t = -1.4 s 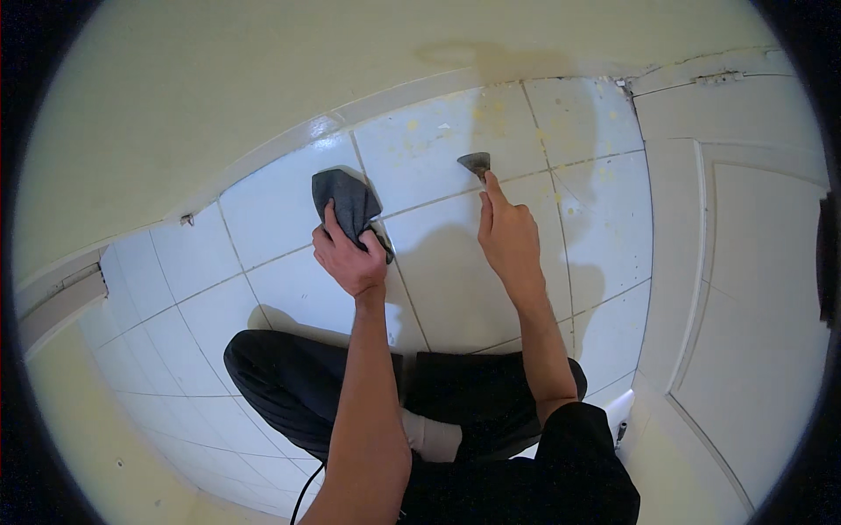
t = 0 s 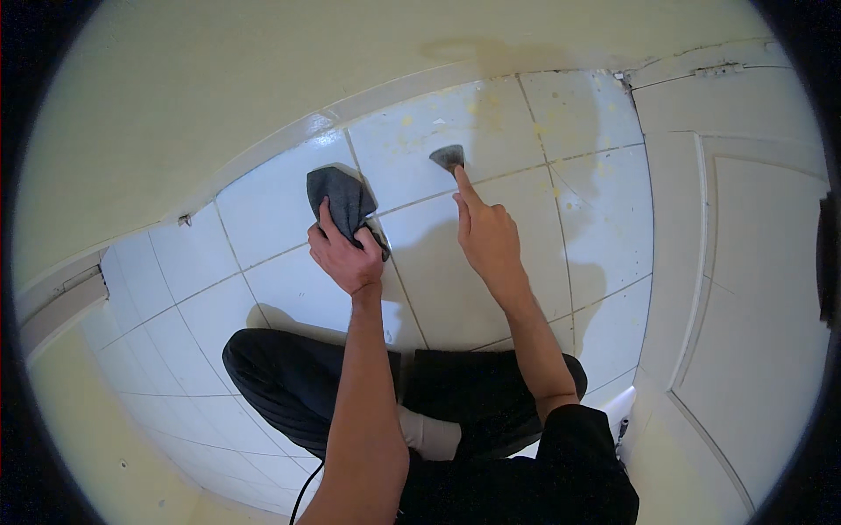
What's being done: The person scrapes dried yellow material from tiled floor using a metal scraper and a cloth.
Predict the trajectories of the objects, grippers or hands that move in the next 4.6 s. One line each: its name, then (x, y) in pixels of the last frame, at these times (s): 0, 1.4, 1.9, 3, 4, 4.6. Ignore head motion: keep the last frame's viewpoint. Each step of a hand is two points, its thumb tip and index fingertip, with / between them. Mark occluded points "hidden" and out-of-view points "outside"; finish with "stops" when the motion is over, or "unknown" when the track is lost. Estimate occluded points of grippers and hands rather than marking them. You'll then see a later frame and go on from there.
metal scraper with dark handle: (455, 167) (438, 197) (429, 189) (454, 206) (451, 195) (451, 195)
right hand: (454, 204)/(461, 172) (441, 222)/(451, 204) (432, 222)/(445, 203) (457, 225)/(471, 212) stops

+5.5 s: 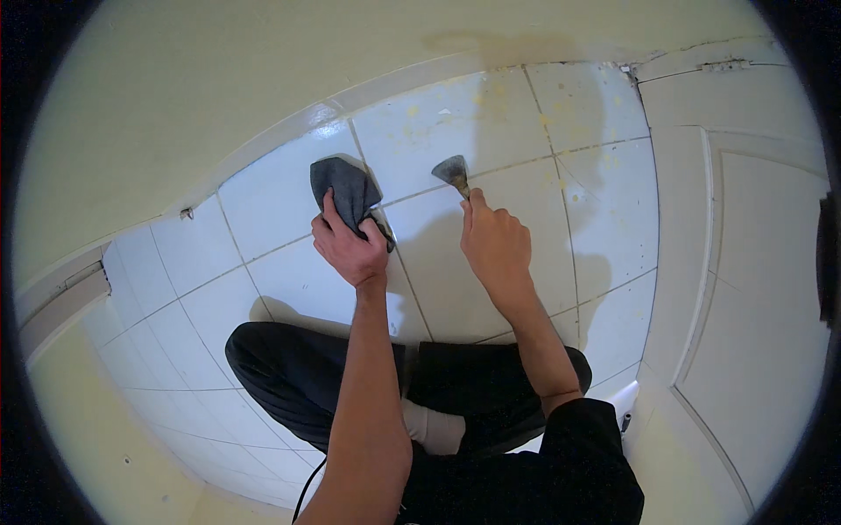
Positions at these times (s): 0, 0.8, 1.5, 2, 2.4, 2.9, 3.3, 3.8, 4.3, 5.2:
metal scraper with dark handle: (460, 182) (442, 202) (434, 211) (417, 203) (415, 211) (412, 178) (411, 174) (403, 154) (399, 159) (375, 176)
right hand: (466, 212)/(480, 207) (445, 227)/(458, 217) (439, 236)/(452, 225) (424, 235)/(436, 217) (419, 235)/(430, 214) (414, 203)/(429, 196) (408, 195)/(423, 198) (404, 181)/(418, 185) (402, 184)/(416, 182) (374, 213)/(393, 204)

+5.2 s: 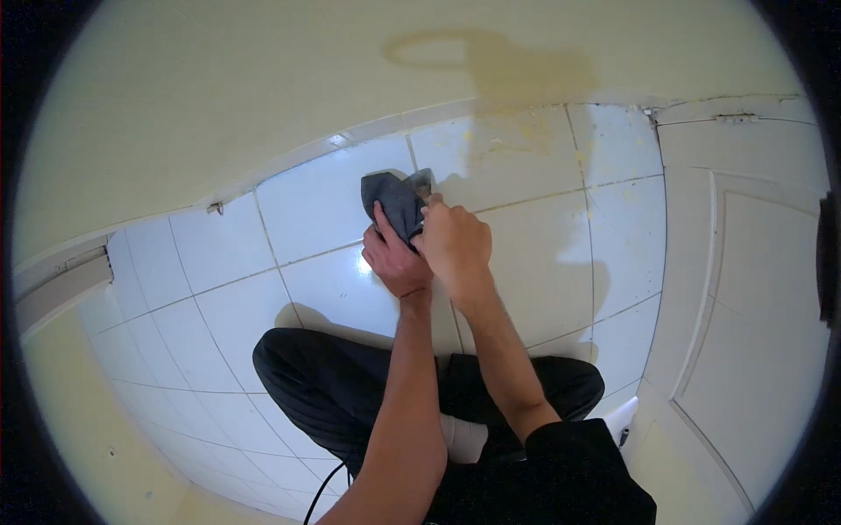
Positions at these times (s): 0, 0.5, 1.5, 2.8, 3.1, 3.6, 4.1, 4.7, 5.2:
metal scraper with dark handle: (426, 193) (420, 199) (448, 174) (423, 152) (420, 148) (420, 146) (412, 159) (406, 157) (404, 165)
right hand: (423, 228)/(440, 221) (421, 211)/(426, 220) (450, 180)/(453, 183) (422, 174)/(430, 171) (421, 171)/(423, 174) (420, 166)/(421, 168) (413, 172)/(417, 174) (407, 168)/(410, 172) (402, 169)/(409, 181)

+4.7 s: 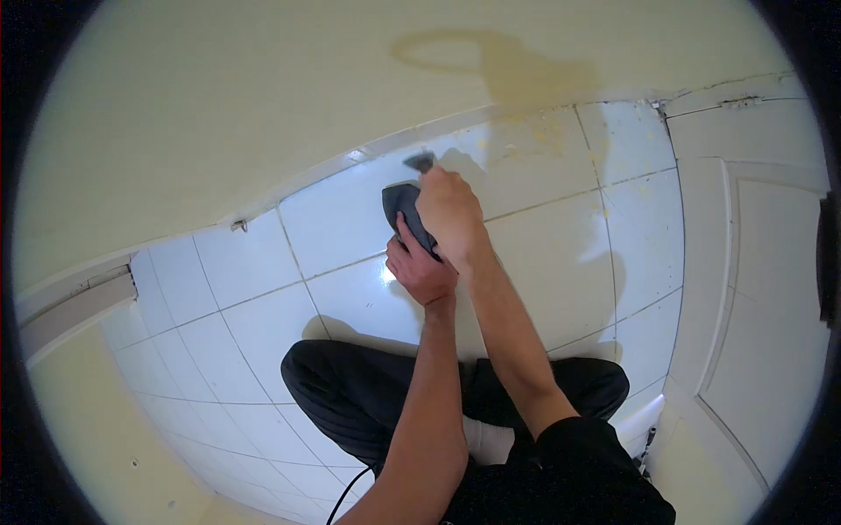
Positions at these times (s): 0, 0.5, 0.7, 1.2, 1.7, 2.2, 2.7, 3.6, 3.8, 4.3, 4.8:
metal scraper with dark handle: (426, 168) (425, 176) (432, 165) (471, 176) (508, 227) (548, 201) (514, 218) (516, 215) (514, 211) (500, 180) (494, 179)
left hand: (442, 233)/(398, 215) (440, 231)/(398, 216) (443, 230)/(399, 216) (435, 242)/(399, 214) (434, 245)/(400, 215) (429, 244)/(393, 215) (424, 245)/(390, 214) (433, 244)/(398, 215) (436, 243)/(401, 213) stops
right hand: (427, 179)/(431, 182) (422, 179)/(429, 191) (427, 179)/(435, 185) (480, 196)/(484, 187) (523, 244)/(529, 242) (551, 219)/(554, 204) (521, 231)/(524, 230) (522, 231)/(529, 232) (515, 224)/(523, 219) (502, 205)/(514, 196) (489, 204)/(509, 191)

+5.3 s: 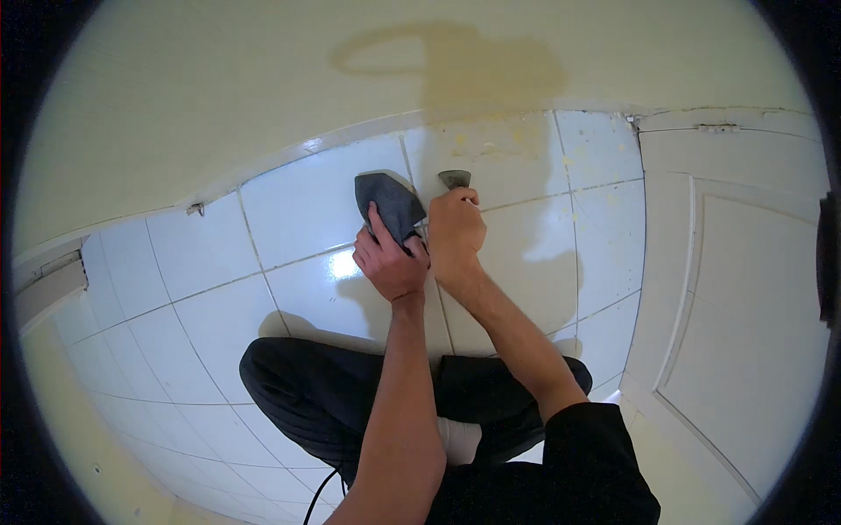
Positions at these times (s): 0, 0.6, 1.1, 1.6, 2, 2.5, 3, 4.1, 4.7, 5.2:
metal scraper with dark handle: (459, 185) (460, 179) (456, 153) (451, 192) (461, 180) (485, 159) (486, 171) (501, 197) (489, 195) (484, 201)
left hand: (407, 236)/(371, 204) (405, 236)/(372, 204) (402, 236)/(370, 203) (405, 237)/(370, 203) (405, 237)/(370, 204) (406, 235)/(373, 202) (405, 237)/(372, 203) (393, 237)/(361, 204) stops
right hand: (448, 215)/(471, 192) (458, 200)/(480, 184) (450, 186)/(473, 170) (450, 212)/(469, 196) (454, 205)/(475, 192) (482, 182)/(503, 163) (479, 195)/(501, 182) (501, 222)/(506, 196) (493, 221)/(498, 194) (492, 220)/(491, 201)

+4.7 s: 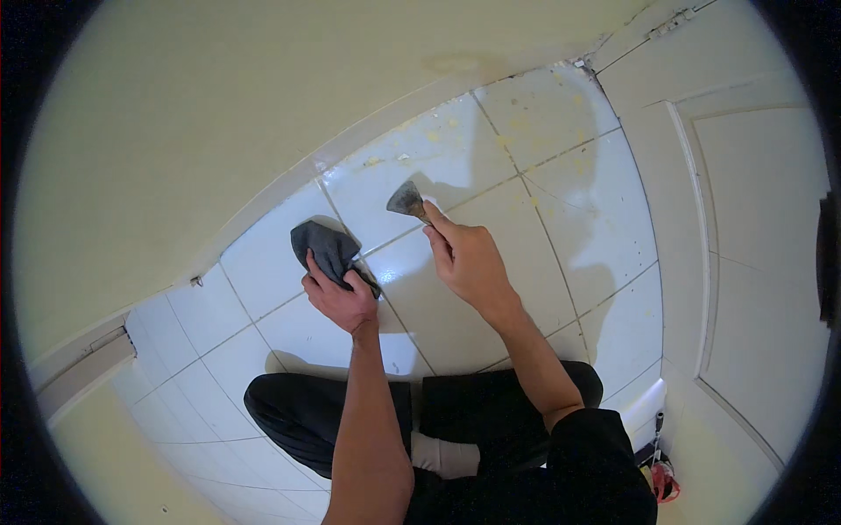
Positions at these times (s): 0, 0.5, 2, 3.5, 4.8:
metal scraper with dark handle: (417, 210) (415, 217) (478, 174) (470, 150) (457, 142)
right hand: (428, 236)/(429, 205) (425, 236)/(426, 215) (484, 201)/(487, 174) (480, 164)/(485, 162) (466, 161)/(470, 163)

